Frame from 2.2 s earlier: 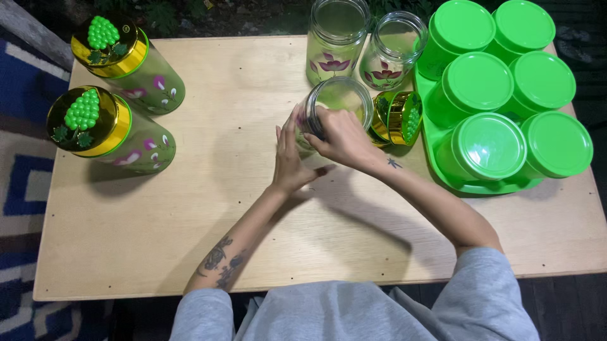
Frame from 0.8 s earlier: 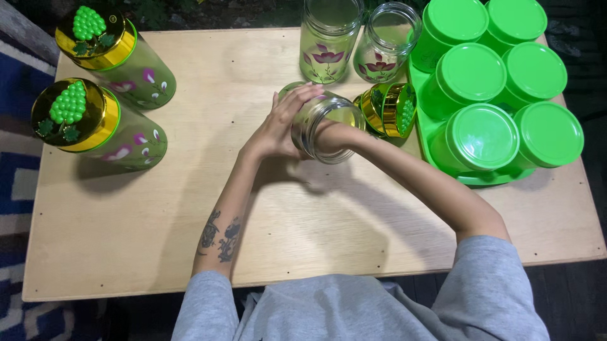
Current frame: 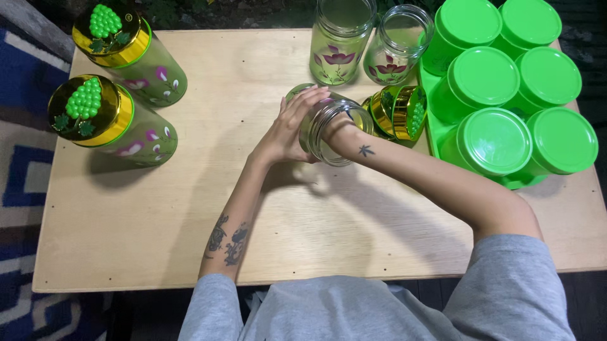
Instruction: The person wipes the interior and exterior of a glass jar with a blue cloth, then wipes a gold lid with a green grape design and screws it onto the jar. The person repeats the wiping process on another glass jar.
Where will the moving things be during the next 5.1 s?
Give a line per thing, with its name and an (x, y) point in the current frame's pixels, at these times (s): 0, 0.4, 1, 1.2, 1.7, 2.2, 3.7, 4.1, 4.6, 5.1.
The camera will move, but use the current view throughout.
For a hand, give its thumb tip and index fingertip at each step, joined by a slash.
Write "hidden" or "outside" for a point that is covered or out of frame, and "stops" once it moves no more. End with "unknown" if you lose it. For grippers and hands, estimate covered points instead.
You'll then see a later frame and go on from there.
glass jar with green base and purple flower: (327, 125) (323, 123) (316, 123) (320, 112) (321, 121) (325, 121) (332, 115) (337, 116) (339, 118) (343, 124)
blue cloth: hidden (326, 154) (305, 89) (291, 132) (337, 110) hidden (356, 139) (367, 105) (356, 110) (346, 115)
left hand: (320, 163)/(327, 92) (318, 161)/(321, 92) (312, 154)/(308, 78) (319, 143)/(310, 78) (317, 160)/(322, 86) (318, 160)/(323, 85) (324, 153)/(336, 80) (330, 155)/(341, 76) (329, 158)/(342, 83) (334, 164)/(345, 93)
right hand: (314, 139)/(306, 129) (309, 151)/(302, 135) (322, 118)/(301, 92) (313, 151)/(294, 140) (331, 136)/(322, 133) (315, 130)/(308, 125) (372, 133)/(344, 130) (367, 128)/(361, 130) (343, 130)/(326, 119) (308, 137)/(298, 123)

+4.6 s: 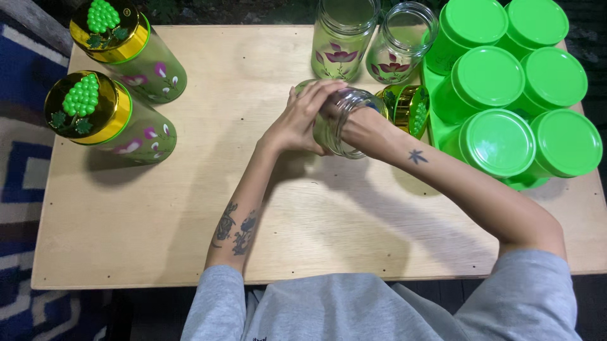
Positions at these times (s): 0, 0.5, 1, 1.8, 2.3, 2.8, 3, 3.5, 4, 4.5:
glass jar with green base and purple flower: (340, 119) (343, 125) (333, 115) (324, 114) (318, 108) (328, 123) (328, 122) (316, 116) (305, 107) (314, 116)
blue cloth: (357, 111) (347, 116) (336, 121) (309, 80) (362, 107) (362, 94) (373, 96) (359, 103) (344, 126) (325, 103)
left hand: (329, 159)/(343, 84) (334, 165)/(346, 94) (333, 153)/(323, 81) (331, 146)/(311, 80) (331, 140)/(298, 75) (344, 150)/(305, 96) (346, 150)/(306, 98) (331, 142)/(297, 93) (319, 132)/(277, 84) (329, 159)/(291, 87)
right hand: (344, 131)/(327, 120) (308, 137)/(299, 123) (330, 119)/(324, 107) (325, 106)/(305, 95) (364, 106)/(360, 95) (373, 109)/(356, 73) (370, 120)/(373, 85) (350, 134)/(361, 98) (332, 147)/(345, 119) (352, 93)/(337, 94)

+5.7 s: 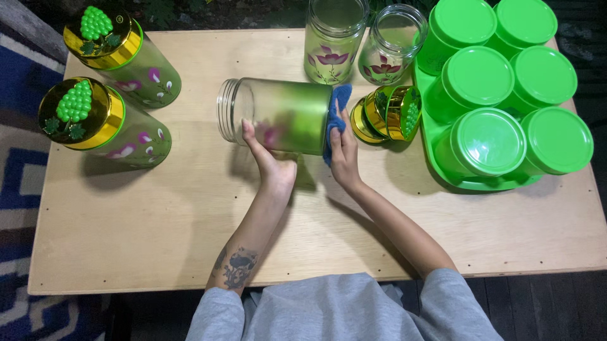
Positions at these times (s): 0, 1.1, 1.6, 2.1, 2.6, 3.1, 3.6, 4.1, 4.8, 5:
glass jar with green base and purple flower: (280, 116) (286, 108) (295, 111) (296, 107) (300, 105) (300, 108) (300, 108) (299, 106) stops
blue cloth: (336, 118) (335, 124) (335, 92) (332, 115) (336, 114) (321, 158) (262, 99) (274, 126) (272, 98) (266, 115)
left hand: (242, 125)/(265, 117) (257, 123)/(275, 110) (316, 144)/(267, 98) (325, 129)/(267, 95) (328, 126)/(268, 98) (314, 192)/(294, 153) (253, 107)/(242, 80) (265, 123)/(270, 110) (255, 94)/(277, 85) (264, 111)/(272, 108)
right hand: (333, 124)/(334, 103) (323, 151)/(314, 133) (342, 95)/(328, 83) (338, 123)/(339, 91) (336, 115)/(337, 90) (323, 168)/(326, 155) (302, 133)/(343, 78) (288, 134)/(330, 75) (290, 131)/(329, 74) (293, 128)/(327, 72)

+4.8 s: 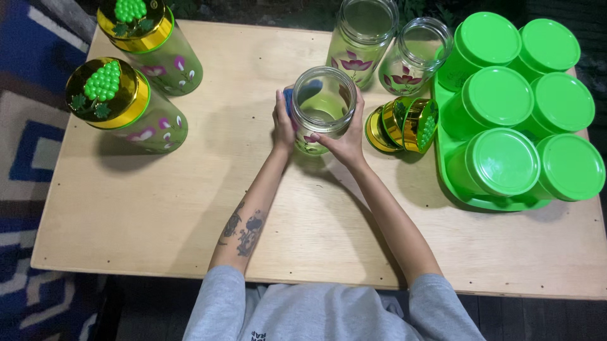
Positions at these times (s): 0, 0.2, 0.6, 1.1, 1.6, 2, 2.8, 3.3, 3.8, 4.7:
glass jar with green base and purple flower: (322, 110) (322, 107) (313, 93) stops
blue cloth: (292, 99) (284, 116) (281, 151) (371, 156) (377, 166) (397, 178) (425, 186) (445, 105) (360, 108) (330, 118)
large gold lid with green grape design: (421, 125) (421, 125) (421, 125) (421, 125) (421, 125) (421, 125) (438, 124) (401, 119) (358, 100) (346, 94)
left hand: (277, 93)/(299, 87) (283, 111)/(290, 109) (282, 146)/(281, 146) (352, 174)/(363, 134) (343, 127)/(333, 99) (384, 118)/(374, 94) (441, 124)/(434, 97) (390, 113)/(384, 97) (323, 95)/(334, 87) (306, 90)/(318, 89)
right hand: (309, 133)/(353, 82) (312, 131)/(352, 80) (319, 143)/(360, 73) (371, 157)/(370, 141) (378, 159)/(379, 149) (391, 173)/(397, 169) (418, 184)/(424, 174) (428, 116)/(455, 93) (361, 121)/(362, 109) (330, 139)/(320, 121)

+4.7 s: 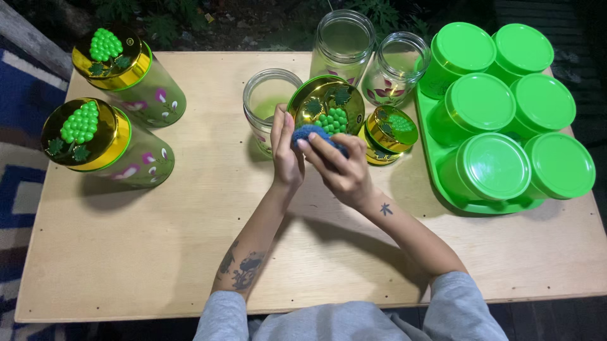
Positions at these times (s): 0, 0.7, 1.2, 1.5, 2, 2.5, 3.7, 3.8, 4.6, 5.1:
blue cloth: (313, 138) (322, 150) (318, 115) (325, 117) (327, 138) (347, 107) (313, 139) (312, 130) (334, 107) (308, 147)
large gold lid with green grape design: (326, 114) (315, 110) (322, 128) (321, 130) (303, 106) (309, 113) (329, 127) (328, 128) (325, 129) (316, 116)
left hand: (287, 113)/(298, 111) (268, 114)/(278, 96) (294, 129)/(306, 130) (300, 159)/(311, 138) (255, 127)/(270, 104) (266, 122)/(281, 105) (285, 128)/(304, 120) (285, 129)/(301, 121) (278, 131)/(301, 110) (266, 126)/(290, 108)
right hand: (315, 158)/(303, 142) (324, 168)/(306, 154) (325, 134)/(317, 119) (332, 127)/(329, 114) (319, 151)/(315, 141) (343, 124)/(339, 107) (312, 151)/(305, 134) (320, 148)/(309, 133) (335, 125)/(331, 108) (306, 166)/(297, 152)

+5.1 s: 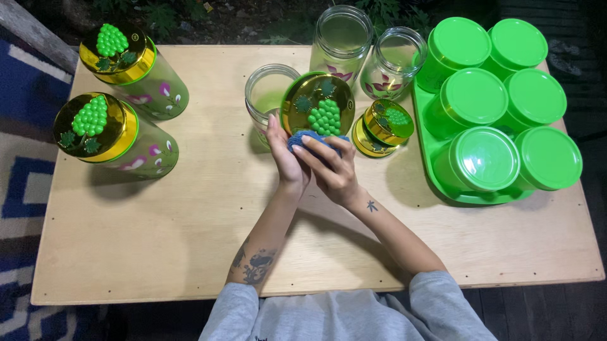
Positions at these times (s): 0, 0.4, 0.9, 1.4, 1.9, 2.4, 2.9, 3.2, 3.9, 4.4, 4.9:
blue cloth: (309, 141) (336, 114) (321, 97) (308, 123) (354, 108) (340, 122) (359, 114) (336, 127) (361, 105) (346, 134) (319, 135)
large gold lid with green grape design: (318, 110) (312, 114) (320, 129) (326, 112) (314, 121) (328, 144) (318, 115) (315, 110) (316, 116) (311, 113) (327, 120)
left hand: (268, 120)/(292, 102) (268, 124)/(284, 102) (272, 136)/(298, 107) (272, 132)/(300, 110) (268, 138)/(286, 110) (334, 135)/(333, 117) (284, 108)/(294, 101) (276, 112)/(284, 105) (282, 115)/(290, 108) (275, 112)/(281, 105) (270, 128)/(302, 113)
right hand: (308, 160)/(299, 146) (335, 131)/(332, 113) (328, 114)/(320, 98) (302, 143)/(295, 129) (351, 102)/(350, 90) (342, 134)/(332, 116) (350, 122)/(366, 97) (329, 138)/(331, 120) (358, 121)/(354, 97) (343, 146)/(339, 126) (301, 158)/(292, 139)

